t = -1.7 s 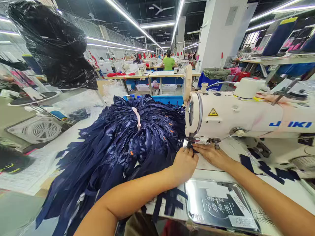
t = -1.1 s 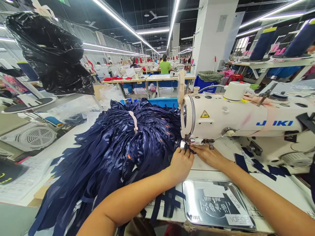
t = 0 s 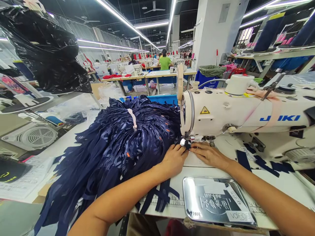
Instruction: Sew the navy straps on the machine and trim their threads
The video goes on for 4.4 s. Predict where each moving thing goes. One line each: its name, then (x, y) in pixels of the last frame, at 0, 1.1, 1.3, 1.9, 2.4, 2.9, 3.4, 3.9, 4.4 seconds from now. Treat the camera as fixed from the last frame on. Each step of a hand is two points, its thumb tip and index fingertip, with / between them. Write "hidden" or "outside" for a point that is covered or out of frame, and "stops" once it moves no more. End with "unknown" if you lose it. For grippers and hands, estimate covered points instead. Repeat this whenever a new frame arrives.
left hand: (183, 159)/(188, 152) (179, 155)/(186, 152) (178, 153)/(186, 150) (179, 147)/(179, 144) (179, 145)/(184, 140) stops
right hand: (196, 152)/(188, 151) (194, 153)/(189, 151) (192, 153)/(188, 149) (192, 141)/(187, 142) (194, 144)/(191, 147) (192, 146)/(190, 146) (192, 146)/(191, 144) (191, 144)/(191, 144) (196, 143)/(196, 147)

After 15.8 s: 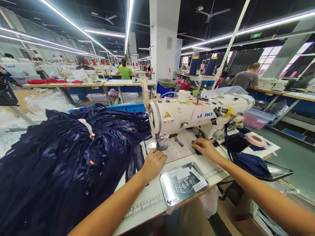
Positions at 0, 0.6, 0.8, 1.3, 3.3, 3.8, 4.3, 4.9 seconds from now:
small metal tweezers: (193, 143) (174, 158) (167, 156) (170, 153) (154, 146) (154, 146) (161, 151) (154, 150)
left hand: (165, 156)/(165, 160) (163, 159)/(161, 163) (163, 162)/(161, 165) (159, 157)/(160, 160) (157, 145)/(159, 142) (157, 144)/(159, 142) (163, 154)/(166, 151) (156, 150)/(160, 150)
right hand: (193, 145)/(193, 146) (172, 149)/(175, 151) (168, 159)/(172, 159) (170, 154)/(175, 156) (161, 144)/(158, 145) (159, 144)/(158, 142) (168, 150)/(168, 150) (162, 143)/(161, 145)

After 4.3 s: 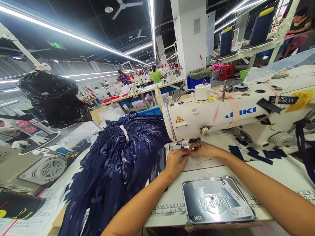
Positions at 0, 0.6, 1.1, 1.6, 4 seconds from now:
small metal tweezers: (184, 155) (178, 153) (179, 151) (174, 150) (179, 150)
left hand: (186, 158)/(190, 155) (180, 153)/(183, 152) (180, 153)/(183, 153) (175, 153)/(178, 153) (181, 152)/(184, 151)
right hand: (192, 154)/(192, 155) (186, 146)/(186, 148) (187, 149)/(186, 150) (196, 143)/(197, 145) (192, 146)/(190, 149)

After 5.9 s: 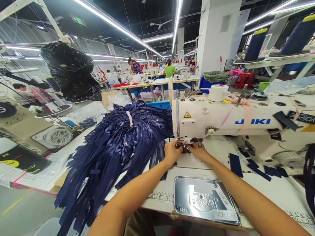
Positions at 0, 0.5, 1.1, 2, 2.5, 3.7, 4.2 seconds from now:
left hand: (180, 147)/(182, 146) (180, 147)/(182, 146) (180, 146)/(182, 145) (180, 146)/(182, 145) (180, 148)/(182, 146) (173, 142)/(175, 143) (176, 146)/(177, 148)

